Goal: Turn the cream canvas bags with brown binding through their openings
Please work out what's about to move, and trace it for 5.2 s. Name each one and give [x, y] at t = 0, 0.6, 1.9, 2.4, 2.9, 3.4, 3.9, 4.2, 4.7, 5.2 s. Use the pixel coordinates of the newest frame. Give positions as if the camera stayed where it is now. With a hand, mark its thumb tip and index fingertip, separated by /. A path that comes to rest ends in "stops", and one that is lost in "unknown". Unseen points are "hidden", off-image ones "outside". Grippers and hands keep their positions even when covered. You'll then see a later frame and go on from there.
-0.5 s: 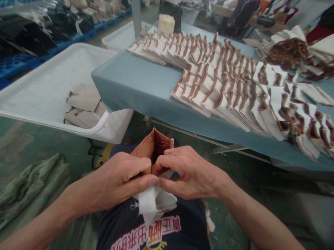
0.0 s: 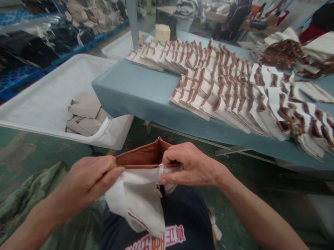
cream canvas bag with brown binding: [142, 186] [167, 192] [154, 186] [149, 190] [151, 194] [148, 195] [147, 191] [150, 191] [149, 193] [151, 189]
left hand: [119, 168]/[107, 182] [155, 165]/[154, 168] [143, 167]/[150, 178] [136, 172]/[146, 178] [143, 168]/[145, 176] [136, 169]/[137, 177] [135, 168]/[136, 176] [136, 171]/[140, 177] [149, 180]/[143, 184] [141, 171]/[148, 177]
right hand: [156, 184]/[171, 174] [145, 189]/[182, 164] [155, 168]/[159, 169] [148, 172]/[153, 176] [143, 179]/[157, 176] [140, 183]/[154, 177] [141, 180]/[153, 172] [149, 175]/[153, 174] [145, 181]/[156, 180] [153, 173]/[156, 174]

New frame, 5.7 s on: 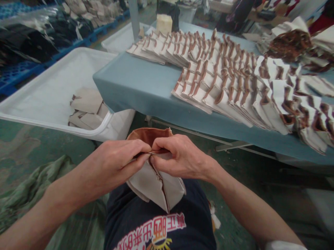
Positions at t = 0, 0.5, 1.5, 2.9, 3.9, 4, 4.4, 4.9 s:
cream canvas bag with brown binding: [154, 174] [159, 176] [151, 179] [162, 186] [160, 174] [159, 174] [157, 177] [157, 185]
left hand: [145, 153]/[148, 160] [145, 163]/[156, 163] [154, 167]/[149, 178] [148, 162]/[153, 161] [145, 150]/[148, 161] [144, 151]/[148, 161] [142, 151]/[145, 160] [135, 151]/[133, 159]
right hand: [155, 159]/[160, 162] [153, 172]/[161, 169] [159, 166]/[162, 176] [168, 148]/[166, 163] [154, 152]/[158, 154] [155, 151]/[158, 155] [153, 151]/[155, 154] [151, 151]/[153, 157]

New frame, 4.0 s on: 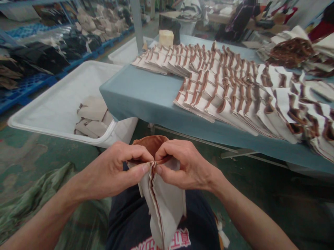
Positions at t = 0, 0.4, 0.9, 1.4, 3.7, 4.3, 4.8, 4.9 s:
cream canvas bag with brown binding: [163, 191] [161, 193] [161, 203] [158, 201] [170, 200] [158, 200] [153, 188] [153, 185]
left hand: [148, 166]/[151, 176] [145, 165]/[148, 174] [139, 166]/[137, 173] [143, 167]/[136, 174] [149, 167]/[148, 177] unknown
right hand: [159, 166]/[162, 170] [156, 165]/[159, 169] [155, 166]/[156, 171] [154, 159]/[150, 163] [165, 171]/[168, 175] [163, 186]/[174, 171] [172, 166]/[182, 160] [159, 171]/[178, 157]

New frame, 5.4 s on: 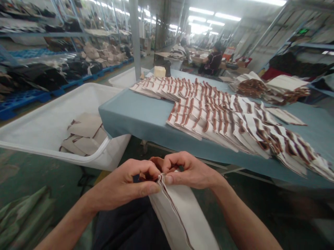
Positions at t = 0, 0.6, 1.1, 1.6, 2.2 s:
cream canvas bag with brown binding: [180, 208] [175, 206] [175, 213] [174, 215] [169, 219]
left hand: [159, 187]/[157, 191] [154, 181]/[158, 193] [156, 188]/[158, 206] [151, 185]/[153, 202] [155, 187]/[148, 204]
right hand: [160, 186]/[170, 181] [157, 197]/[171, 182] [157, 199]/[171, 192] [156, 194]/[169, 191] [153, 203]/[168, 196]

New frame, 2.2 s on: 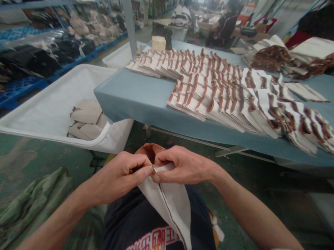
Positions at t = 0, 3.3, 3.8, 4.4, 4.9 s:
cream canvas bag with brown binding: [167, 194] hidden hidden [175, 142] [173, 184]
white fabric strip: hidden [247, 70] [248, 53] [187, 104] [157, 154]
right hand: [151, 181]/[167, 174] [238, 76]/[243, 75] [245, 55]/[244, 60] [194, 93]/[189, 113] [173, 148]/[171, 163]

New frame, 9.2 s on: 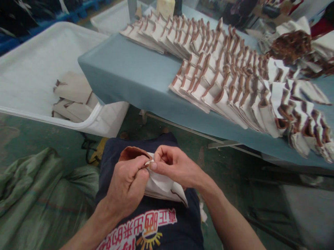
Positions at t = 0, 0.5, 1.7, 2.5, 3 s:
cream canvas bag with brown binding: [156, 177] [157, 181] [153, 188] [155, 181] [155, 178]
white fabric strip: [161, 179] [161, 180] [153, 201] [155, 196] [156, 192]
left hand: [143, 167]/[145, 183] [144, 165]/[144, 179] [131, 178]/[142, 176] [134, 178]/[149, 173] [147, 166]/[143, 178]
right hand: [140, 169]/[157, 166] [146, 162]/[156, 163] [148, 176]/[152, 182] [153, 177]/[157, 177] [157, 170]/[160, 178]

